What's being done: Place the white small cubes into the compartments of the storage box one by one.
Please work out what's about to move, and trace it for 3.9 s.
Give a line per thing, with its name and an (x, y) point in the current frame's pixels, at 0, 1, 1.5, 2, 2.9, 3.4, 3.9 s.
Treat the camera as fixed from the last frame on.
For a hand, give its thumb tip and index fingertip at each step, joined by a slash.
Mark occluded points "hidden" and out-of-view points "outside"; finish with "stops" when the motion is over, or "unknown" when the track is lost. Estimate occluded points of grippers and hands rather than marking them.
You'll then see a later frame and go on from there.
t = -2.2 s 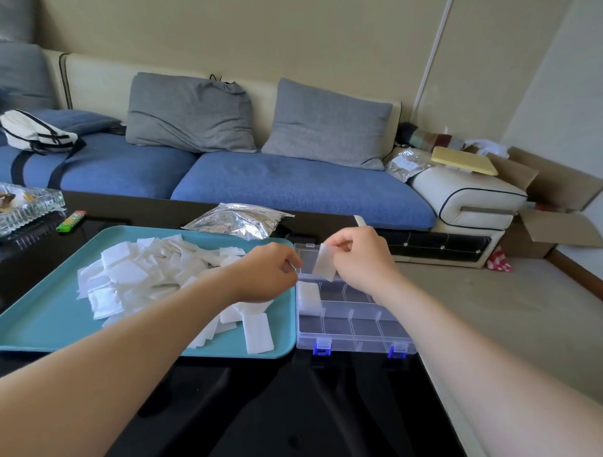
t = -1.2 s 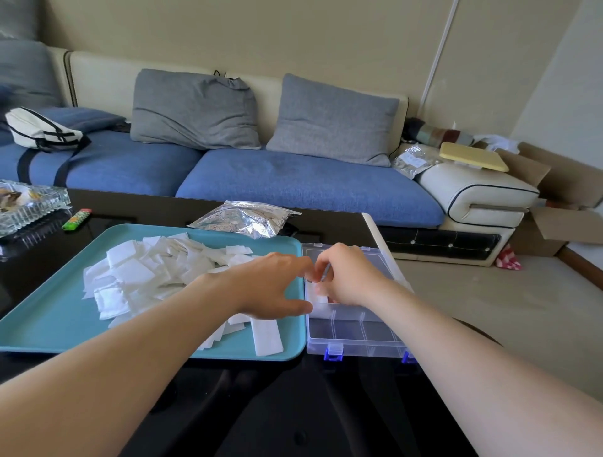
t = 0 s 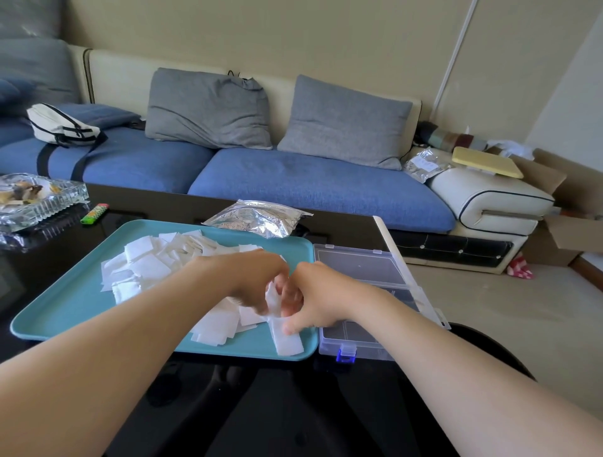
small stack of white pads: (285, 335) (296, 275) (296, 276) (300, 257) (281, 248) (270, 251) (288, 242)
white square pad: hidden (298, 308) (298, 308) (298, 308) (296, 310) (300, 251) hidden
left hand: (270, 312)/(285, 295) (291, 258)/(301, 267) (306, 255)/(311, 267) (293, 260)/(304, 265) (262, 256)/(270, 250) (278, 247)/(295, 247) (285, 232)/(313, 237)
right hand: (288, 328)/(299, 316) (303, 264)/(306, 259) (298, 257)/(305, 246) (274, 276)/(293, 247) (300, 300)/(295, 292) (313, 240)/(306, 252) (304, 230)/(299, 227)

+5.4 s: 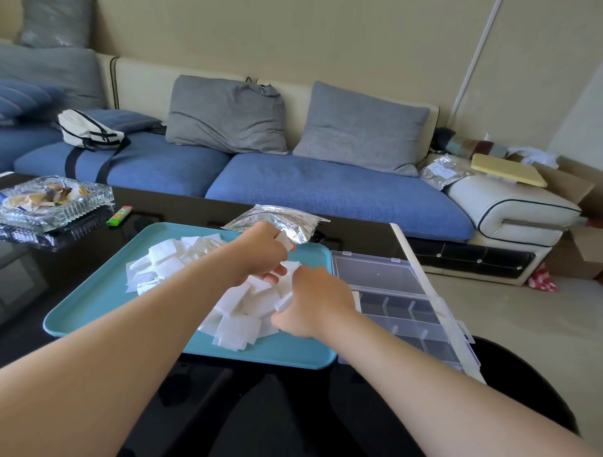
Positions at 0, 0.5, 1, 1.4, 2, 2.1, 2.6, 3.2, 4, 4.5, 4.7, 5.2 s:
small stack of white pads: (284, 242) (305, 255) (318, 255) (321, 267) (346, 272) (352, 270) (357, 301) (355, 306) (352, 302) stops
small stack of white pads: hidden hidden hidden hidden hidden hidden hidden hidden (237, 330) (237, 330) (236, 329) (246, 318)
left hand: (277, 250)/(292, 252) (291, 255)/(312, 256) (313, 267)/(326, 266) (320, 273)/(328, 274) (339, 277)/(328, 268) (349, 292)/(334, 274) (350, 320)/(341, 283) (353, 320)/(352, 296) (265, 309)/(274, 287) (226, 321)/(252, 284) (228, 312)/(254, 279) (262, 280)/(267, 253)
right hand: (282, 309)/(296, 294) (288, 269)/(300, 236) (304, 272)/(312, 252) (330, 254)/(321, 254) (338, 260)/(341, 257) (352, 268)/(350, 256) (366, 288)/(355, 282) (354, 304)/(359, 292) (318, 281)/(321, 285) (236, 342)/(252, 317) (249, 336)/(257, 326) (245, 335)/(261, 320)

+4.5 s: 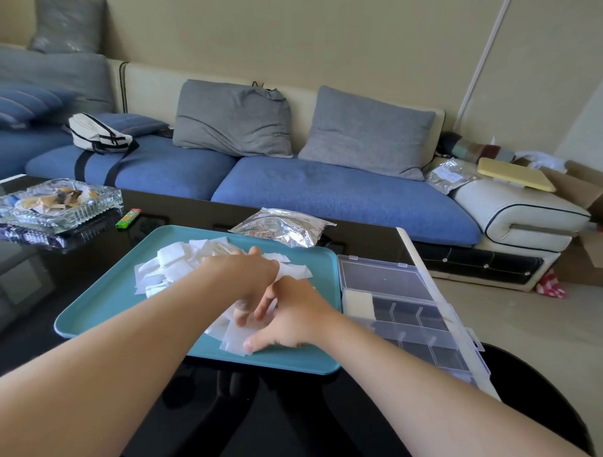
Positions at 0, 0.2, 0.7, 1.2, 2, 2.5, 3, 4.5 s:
small stack of white pads: (241, 336) (243, 333) (254, 322) (307, 265) (312, 262) (302, 269) (315, 266) (358, 320)
left hand: (233, 325)/(260, 288) (235, 316)/(262, 283) (269, 284)/(275, 257) (289, 259)/(303, 266) (315, 262)/(326, 265) (303, 269)/(322, 259) (303, 277)/(340, 261) (325, 307)/(354, 316)
right hand: (243, 346)/(259, 321) (256, 341)/(265, 330) (253, 339)/(268, 324) (318, 266)/(312, 264) (317, 253)/(311, 241) (299, 283)/(294, 236) (319, 257)/(311, 242) (354, 306)/(361, 302)

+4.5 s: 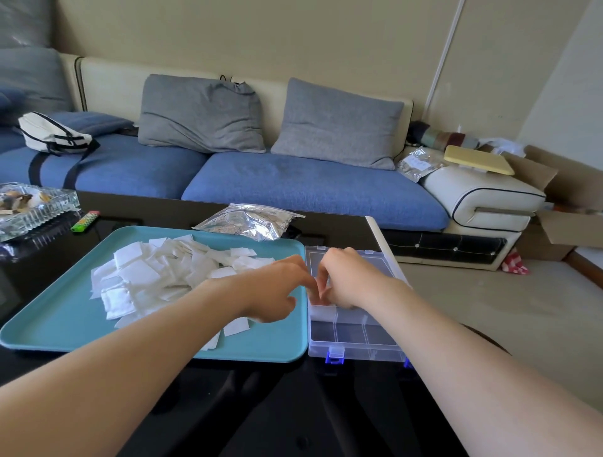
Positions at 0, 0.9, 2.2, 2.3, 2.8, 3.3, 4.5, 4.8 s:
small stack of white pads: (321, 307) hidden (309, 296) stops
small stack of white pads: hidden (254, 280) (266, 250) (268, 251) (268, 248) (264, 236) hidden hidden
left hand: (288, 296)/(317, 303) (243, 324)/(243, 286) (253, 248)/(275, 242) (263, 248)/(279, 247) (271, 256)/(278, 254) (283, 250)/(288, 256) (242, 236)/(232, 238) (224, 237)/(218, 245)
right hand: (318, 294)/(325, 290) (256, 302)/(266, 291) (259, 260)/(274, 242) (264, 256)/(279, 237) (255, 265)/(272, 240) (250, 264)/(259, 213) (265, 278)/(259, 274) (225, 280)/(227, 268)

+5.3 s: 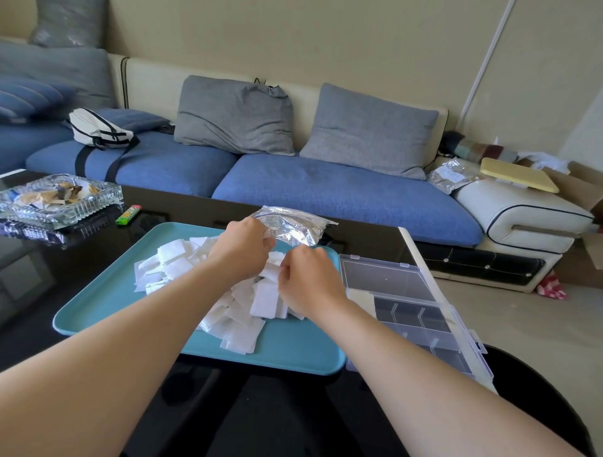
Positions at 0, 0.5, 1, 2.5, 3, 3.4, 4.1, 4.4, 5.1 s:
small stack of white pads: hidden (293, 237) (315, 241) (317, 244) (312, 243) (316, 241) (316, 243) (320, 238) (339, 245)
left hand: (255, 242)/(258, 256) (285, 236)/(299, 231) (300, 243)/(319, 242) (314, 205)/(331, 244) (306, 242)/(330, 240) (315, 239)/(324, 236) (313, 222)/(322, 229) (316, 220)/(331, 228) (332, 261)/(332, 259)
right hand: (292, 269)/(296, 281) (334, 240)/(327, 255) (300, 261)/(311, 222) (300, 262)/(306, 224) (328, 233)/(317, 224) (327, 231)/(326, 237) (325, 239)/(325, 249) (313, 238)/(324, 223) (336, 237)/(332, 237)

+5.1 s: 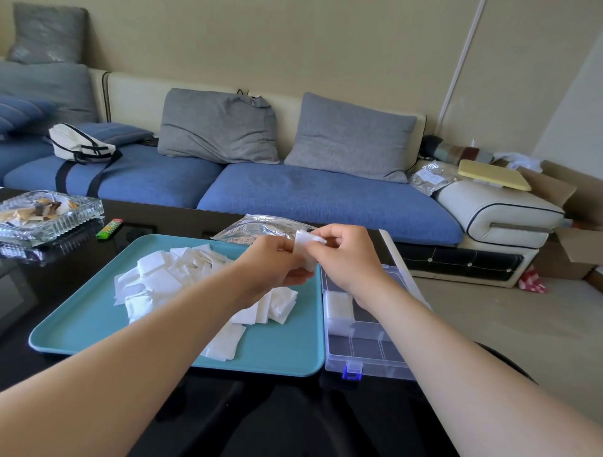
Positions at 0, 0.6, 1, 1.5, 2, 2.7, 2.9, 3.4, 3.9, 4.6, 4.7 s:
small stack of white pads: (307, 249) (374, 310) (366, 319) (351, 326) stops
white square pad: hidden hidden hidden hidden hidden (264, 286) (265, 279) (264, 265) (265, 274) hidden hidden
white square pad: hidden hidden hidden hidden hidden hidden hidden (284, 293) (296, 273) (291, 272) (291, 271)
left hand: (308, 265)/(308, 263) (337, 309)/(344, 308) (340, 303)/(347, 305) (318, 272)/(318, 278) (261, 324)/(243, 292) (257, 295)/(256, 279) (252, 274)/(261, 274) (272, 280)/(265, 271) (257, 266)/(265, 271) (279, 267)/(282, 264) (282, 266)/(284, 264)
right hand: (310, 242)/(306, 241) (372, 300)/(370, 297) (370, 311)/(367, 297) (372, 297)/(368, 283) (299, 296)/(296, 285) (280, 311)/(288, 307) (277, 302)/(276, 297) (285, 292)/(279, 299) (310, 261)/(292, 267) (289, 256)/(289, 253) (286, 256)/(288, 253)

